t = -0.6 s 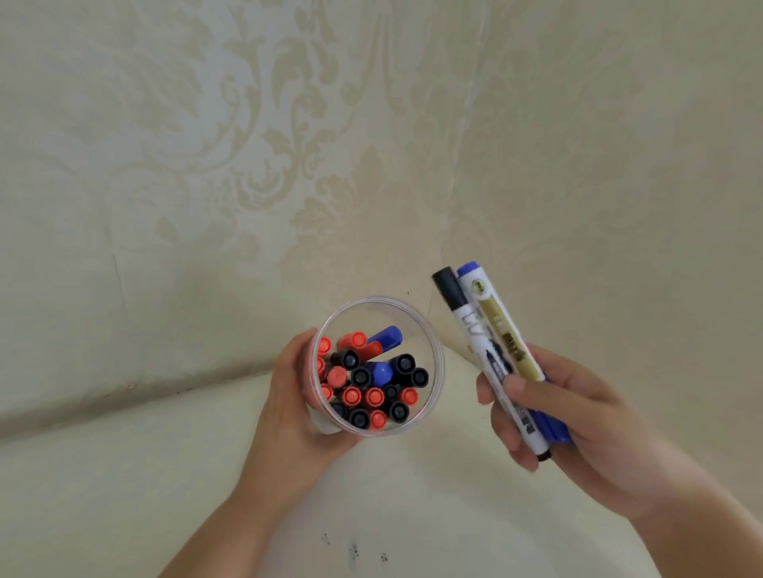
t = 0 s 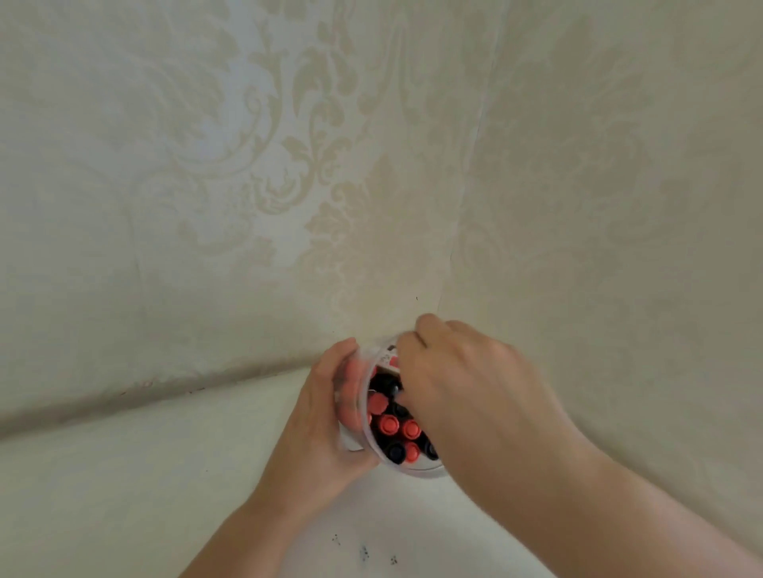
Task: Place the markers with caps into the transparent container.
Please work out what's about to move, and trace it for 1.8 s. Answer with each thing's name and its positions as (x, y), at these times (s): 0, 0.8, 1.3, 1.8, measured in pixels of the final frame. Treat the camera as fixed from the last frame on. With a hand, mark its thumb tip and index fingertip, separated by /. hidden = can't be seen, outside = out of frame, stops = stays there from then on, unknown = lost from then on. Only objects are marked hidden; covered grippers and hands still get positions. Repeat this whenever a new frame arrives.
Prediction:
transparent plastic container of markers: (399, 408) (391, 381) (408, 399) (393, 410)
pair of black and blue capped markers: (459, 355) (393, 344) (401, 350) (402, 373)
left hand: (405, 447)/(361, 340) (399, 438)/(345, 340) (402, 447)/(367, 337) (414, 476)/(374, 358)
right hand: (444, 374)/(426, 390) (399, 399)/(383, 354) (414, 473)/(413, 385) (407, 454)/(423, 369)

